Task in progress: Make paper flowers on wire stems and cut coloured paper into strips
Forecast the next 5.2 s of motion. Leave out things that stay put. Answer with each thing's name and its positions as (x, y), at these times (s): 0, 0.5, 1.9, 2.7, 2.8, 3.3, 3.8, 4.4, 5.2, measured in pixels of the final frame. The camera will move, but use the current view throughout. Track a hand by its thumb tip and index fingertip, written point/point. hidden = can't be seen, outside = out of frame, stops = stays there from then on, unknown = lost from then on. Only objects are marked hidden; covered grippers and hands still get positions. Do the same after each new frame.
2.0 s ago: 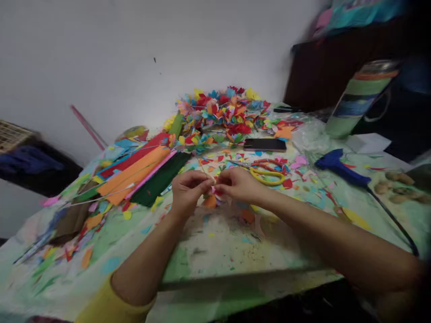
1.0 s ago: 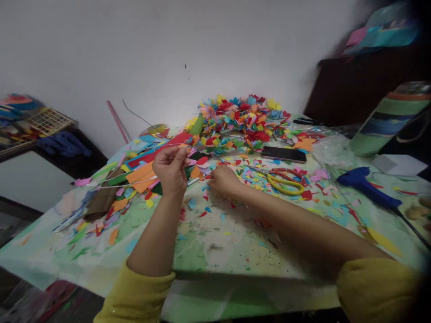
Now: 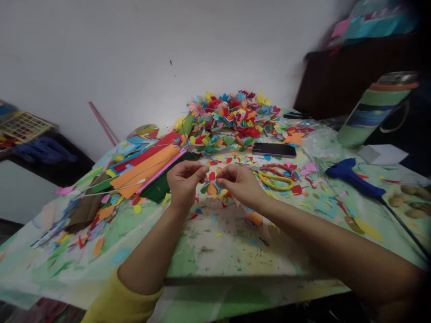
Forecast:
wire stem with multicoloured paper petals: (209, 179) (213, 182) (212, 183) (188, 158) (183, 154) (186, 156) (194, 159) (197, 159) (200, 157)
left hand: (209, 169)/(203, 168) (214, 172)/(209, 171) (217, 172)/(211, 172) (192, 157)/(182, 157) (179, 152)/(172, 156) (191, 156)/(186, 159) (195, 159)/(191, 160) (189, 148)/(189, 148) (202, 155)/(197, 157)
right hand: (217, 181)/(216, 182) (218, 180)/(217, 181) (215, 184)/(213, 185) (249, 163)/(254, 170) (246, 168)/(252, 175) (266, 156)/(262, 159) (280, 164)/(278, 167) (266, 184)/(268, 179) (268, 182)/(270, 180)

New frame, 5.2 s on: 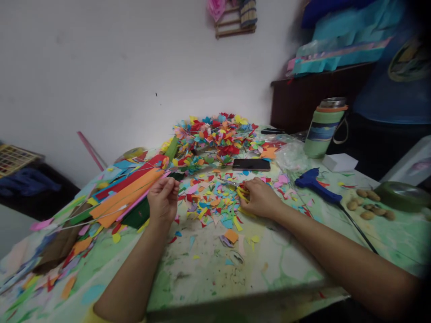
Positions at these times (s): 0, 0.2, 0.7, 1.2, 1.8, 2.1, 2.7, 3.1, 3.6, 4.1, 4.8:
wire stem with multicoloured paper petals: (174, 181) (174, 183) (176, 190) (171, 187) (173, 189) (169, 188) (197, 205) (210, 210) stops
red paper petal: hidden hidden hidden hidden hidden hidden (210, 195) (216, 202) (211, 205) stops
yellow-handled scissors: (242, 192) (246, 187) hidden hidden (252, 191) stops
left hand: (175, 180)/(172, 181) (176, 181)/(173, 180) (172, 180)/(171, 179) (164, 178)/(164, 178) (166, 179)/(166, 179) (161, 178)/(161, 178) (194, 191)/(192, 191) (206, 201)/(204, 200) stops
right hand: (243, 198)/(245, 196) (248, 193)/(250, 188) (230, 177)/(230, 178) (212, 178)/(210, 179) (201, 182)/(198, 181) (200, 186)/(198, 184) (208, 198)/(212, 195) (213, 203)/(218, 198) (212, 205)/(211, 203) (213, 205)/(210, 203) (213, 210)/(212, 212)

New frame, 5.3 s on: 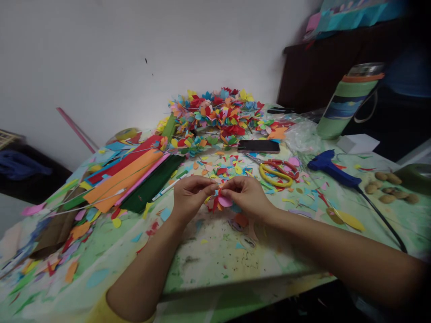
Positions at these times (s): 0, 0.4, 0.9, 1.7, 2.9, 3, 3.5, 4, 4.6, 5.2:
wire stem with multicoloured paper petals: (220, 197) (220, 197) (221, 197) (220, 200) (218, 205) (218, 204) (219, 206) (218, 207) (219, 203) (219, 200)
right hand: (222, 192)/(221, 194) (223, 189)/(220, 188) (224, 187)/(225, 184) (223, 197)/(219, 200) (220, 200)/(214, 202) (220, 201)/(214, 203) (216, 204)/(215, 205) (215, 206)/(216, 203) (223, 186)/(224, 192) (222, 189)/(222, 194)

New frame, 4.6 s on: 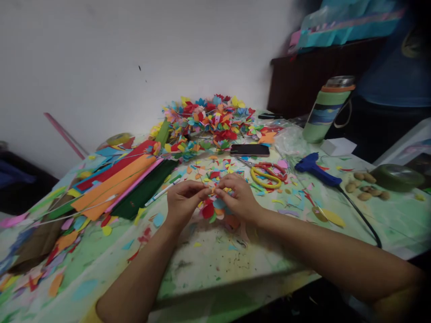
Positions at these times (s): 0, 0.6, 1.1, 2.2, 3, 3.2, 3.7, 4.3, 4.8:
wire stem with multicoloured paper petals: (211, 205) (211, 203) (211, 206) (211, 209) (193, 195) (191, 194) (196, 193) stops
left hand: (210, 191)/(206, 189) (208, 190)/(206, 189) (208, 190)/(207, 190) (213, 191)/(210, 193) (185, 175)/(183, 176) (183, 174)/(181, 175) (186, 175)/(185, 175) (189, 176)/(187, 176) (190, 178)/(188, 177)
right hand: (215, 189)/(216, 195) (213, 192)/(214, 197) (210, 203)/(209, 205) (213, 193)/(209, 200) (230, 171)/(233, 179) (235, 167)/(243, 176) (232, 170)/(232, 175) (229, 172)/(229, 177) (229, 176)/(237, 184)

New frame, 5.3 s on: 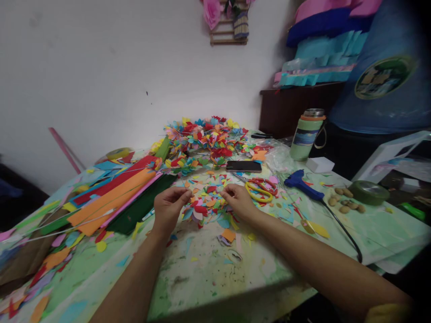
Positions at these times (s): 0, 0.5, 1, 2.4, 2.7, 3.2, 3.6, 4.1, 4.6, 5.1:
right hand: (221, 191)/(228, 200) (218, 196)/(221, 199) (219, 196)/(220, 198) (218, 196)/(221, 203) (219, 199)/(217, 200) (220, 198)/(217, 201) (219, 198)/(218, 202) (219, 197)/(221, 203) (219, 198)/(221, 204) (217, 198)/(224, 206)

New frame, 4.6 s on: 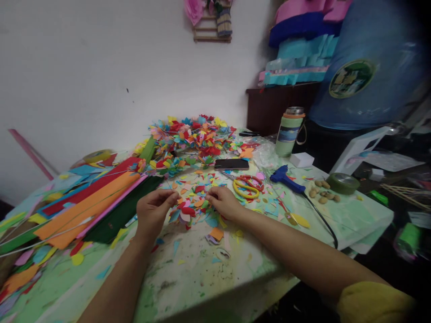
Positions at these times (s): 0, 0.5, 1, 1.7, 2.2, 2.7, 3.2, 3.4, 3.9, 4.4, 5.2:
blue hot glue gun: (284, 178) (284, 178) (284, 178) (284, 178) (284, 178) (284, 178) (284, 178) (284, 178) (284, 178) (282, 175) (227, 208)
left hand: (178, 195)/(176, 193) (178, 195)/(176, 193) (179, 194)/(176, 193) (179, 195)/(177, 194) (179, 195)/(177, 194) (178, 194)/(176, 193) (178, 193)/(177, 193) (178, 194)/(177, 193) (178, 194)/(176, 192) (177, 193)/(178, 193) (186, 198)/(184, 199)
right hand: (207, 197)/(209, 203) (204, 197)/(212, 205) (205, 198)/(209, 204) (205, 199)/(206, 204) (206, 199)/(206, 203) (212, 197)/(206, 198) (208, 199)/(206, 201) (204, 199)/(209, 206) (234, 184)/(236, 185) (285, 184)/(288, 181) (213, 207)/(222, 219)

